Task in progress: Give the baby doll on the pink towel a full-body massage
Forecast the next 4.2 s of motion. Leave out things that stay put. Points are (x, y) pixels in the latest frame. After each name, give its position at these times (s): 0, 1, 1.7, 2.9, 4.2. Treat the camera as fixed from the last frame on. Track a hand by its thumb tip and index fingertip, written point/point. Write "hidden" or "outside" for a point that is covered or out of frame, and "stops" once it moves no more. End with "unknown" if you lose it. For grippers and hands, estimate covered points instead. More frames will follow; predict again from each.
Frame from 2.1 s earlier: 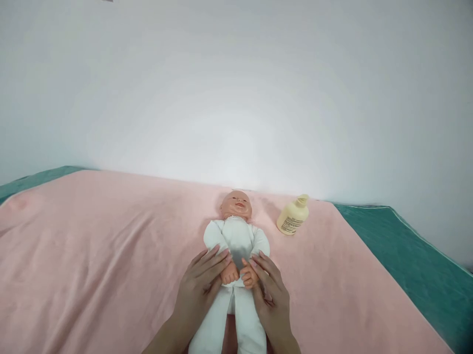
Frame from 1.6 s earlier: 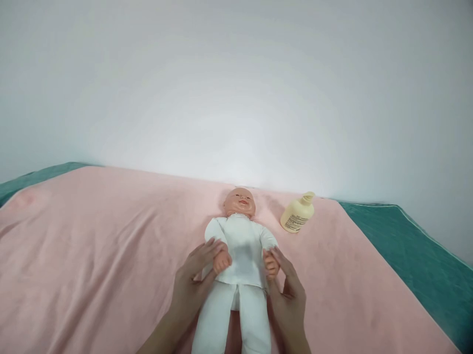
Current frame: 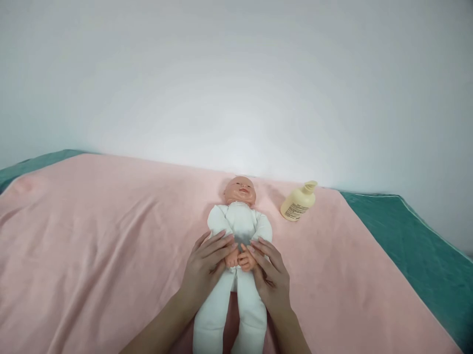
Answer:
left hand: (225, 253)/(237, 242) (160, 226)/(167, 223) (224, 254)/(237, 243) (164, 225)/(168, 219) (180, 228)/(177, 217)
right hand: (256, 258)/(250, 247) (308, 246)/(313, 239) (255, 262)/(251, 251) (310, 251)/(314, 242) (298, 251)/(307, 239)

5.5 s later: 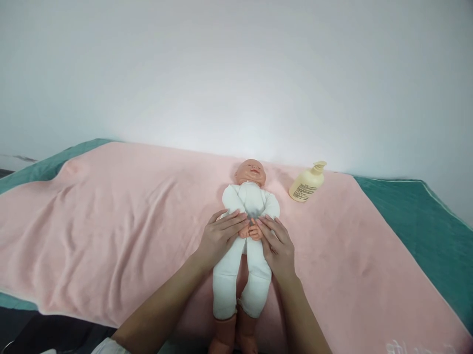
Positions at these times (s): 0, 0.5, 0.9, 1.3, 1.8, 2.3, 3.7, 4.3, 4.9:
left hand: (241, 227)/(250, 221) (216, 208)/(214, 198) (185, 199)/(187, 196) (198, 199)/(199, 195) (218, 169)/(220, 170) (231, 166)/(230, 169) (206, 201)/(192, 188) (204, 230)/(204, 221) (217, 164)/(211, 163)
right hand: (263, 232)/(258, 220) (296, 224)/(307, 213) (317, 225)/(320, 219) (316, 225)/(319, 216) (292, 193)/(293, 181) (277, 168)/(271, 173) (289, 218)/(297, 205) (287, 240)/(291, 227) (296, 175)/(284, 173)

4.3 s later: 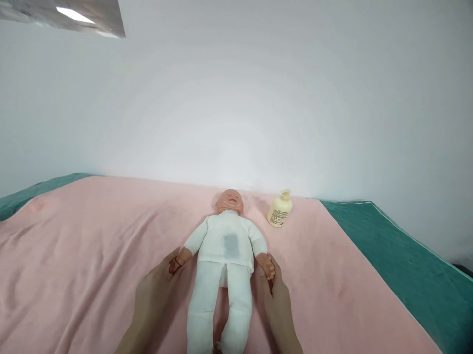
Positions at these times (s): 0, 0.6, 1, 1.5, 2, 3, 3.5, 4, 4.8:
left hand: (181, 263)/(182, 253) (197, 194)/(193, 193) (212, 196)/(211, 199) (211, 194)/(210, 196) (207, 196)/(204, 190) (185, 266)/(186, 266) (183, 215)/(178, 208) unknown
right hand: (263, 265)/(267, 252) (266, 201)/(258, 200) (254, 201)/(249, 207) (256, 199)/(252, 200) (255, 209)/(258, 202) (260, 268)/(265, 253) (266, 231)/(268, 223) (258, 197)/(254, 199) (256, 205)/(258, 200)

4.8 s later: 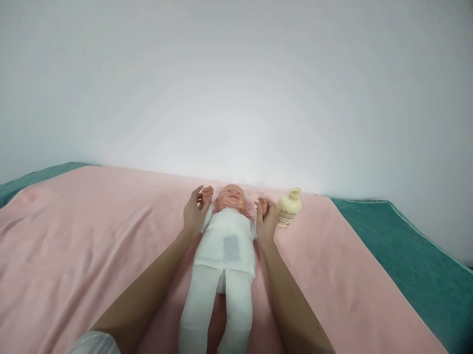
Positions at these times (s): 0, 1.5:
left hand: (210, 196)/(203, 187) (194, 201)/(190, 193)
right hand: (261, 205)/(263, 199) (275, 218)/(271, 209)

